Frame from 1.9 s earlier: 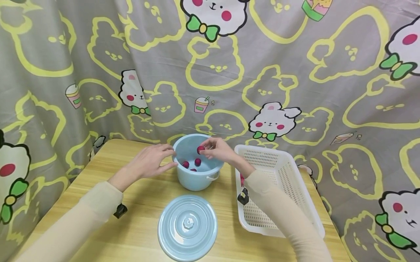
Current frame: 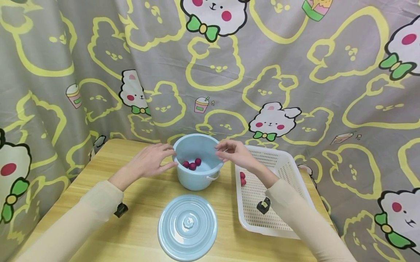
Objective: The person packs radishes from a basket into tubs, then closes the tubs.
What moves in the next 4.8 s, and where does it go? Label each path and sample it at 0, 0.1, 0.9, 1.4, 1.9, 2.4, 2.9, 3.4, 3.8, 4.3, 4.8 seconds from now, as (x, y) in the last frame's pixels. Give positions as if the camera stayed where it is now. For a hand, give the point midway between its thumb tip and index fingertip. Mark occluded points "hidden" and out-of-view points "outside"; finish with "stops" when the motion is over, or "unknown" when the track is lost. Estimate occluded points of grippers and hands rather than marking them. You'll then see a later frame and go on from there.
right hand: (217, 152) (220, 152) (242, 156) (246, 162) (245, 166) (243, 171) (242, 173) (241, 174) (241, 176) (244, 175) (247, 172)

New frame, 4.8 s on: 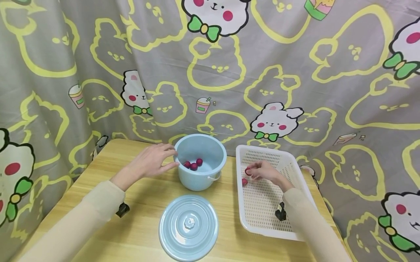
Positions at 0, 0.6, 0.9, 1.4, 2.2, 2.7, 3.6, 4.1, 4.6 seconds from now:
small red radish: (248, 171) (250, 165) (248, 163) (244, 159) (232, 151) (222, 148) (210, 149) (204, 153) (202, 155)
right hand: (248, 172) (250, 166) (248, 164) (244, 159) (231, 151) (222, 147) (208, 149) (203, 153) (200, 155)

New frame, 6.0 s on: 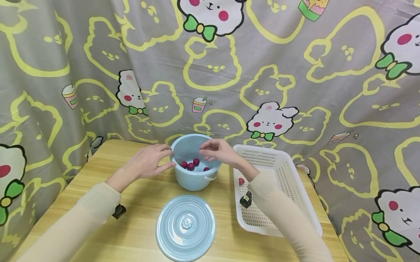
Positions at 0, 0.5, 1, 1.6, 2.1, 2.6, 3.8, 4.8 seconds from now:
right hand: (201, 151) (212, 151) (226, 152) (241, 157) (246, 163) (246, 169) (241, 177) (239, 181)

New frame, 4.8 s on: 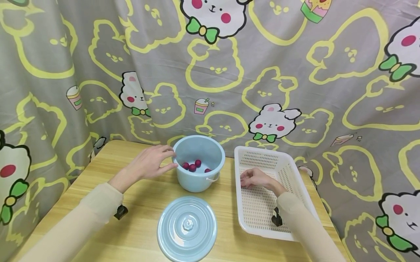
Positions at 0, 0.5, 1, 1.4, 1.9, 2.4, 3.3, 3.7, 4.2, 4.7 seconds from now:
small red radish: (243, 182) (243, 181) (245, 179) (246, 176) (247, 170) (246, 164) (237, 155) (228, 153) (216, 151) (207, 153)
right hand: (241, 183) (241, 185) (244, 181) (246, 176) (247, 170) (247, 164) (237, 155) (228, 152) (215, 151) (205, 153)

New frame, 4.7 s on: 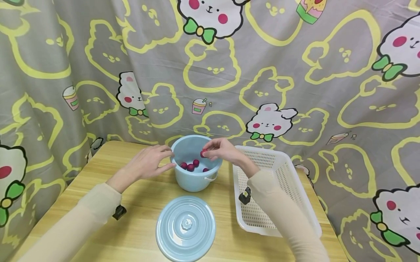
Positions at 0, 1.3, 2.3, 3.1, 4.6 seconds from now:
small red radish: (205, 153) hidden (192, 170) stops
left hand: (174, 162) (174, 162) (174, 162) (173, 163) (167, 199)
right hand: (203, 153) (199, 156) (201, 152) (218, 154) (213, 203)

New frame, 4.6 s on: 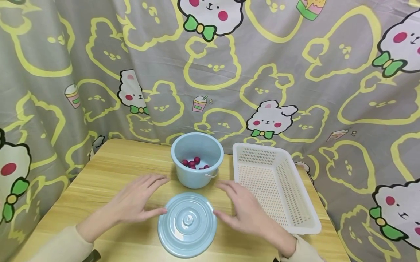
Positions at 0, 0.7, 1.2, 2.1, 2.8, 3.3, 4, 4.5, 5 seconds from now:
left hand: (168, 195) (167, 216) (168, 224) (166, 227) (165, 228) (164, 229) (161, 229) (159, 229) (155, 228)
right hand: (214, 199) (198, 229) (202, 234) stops

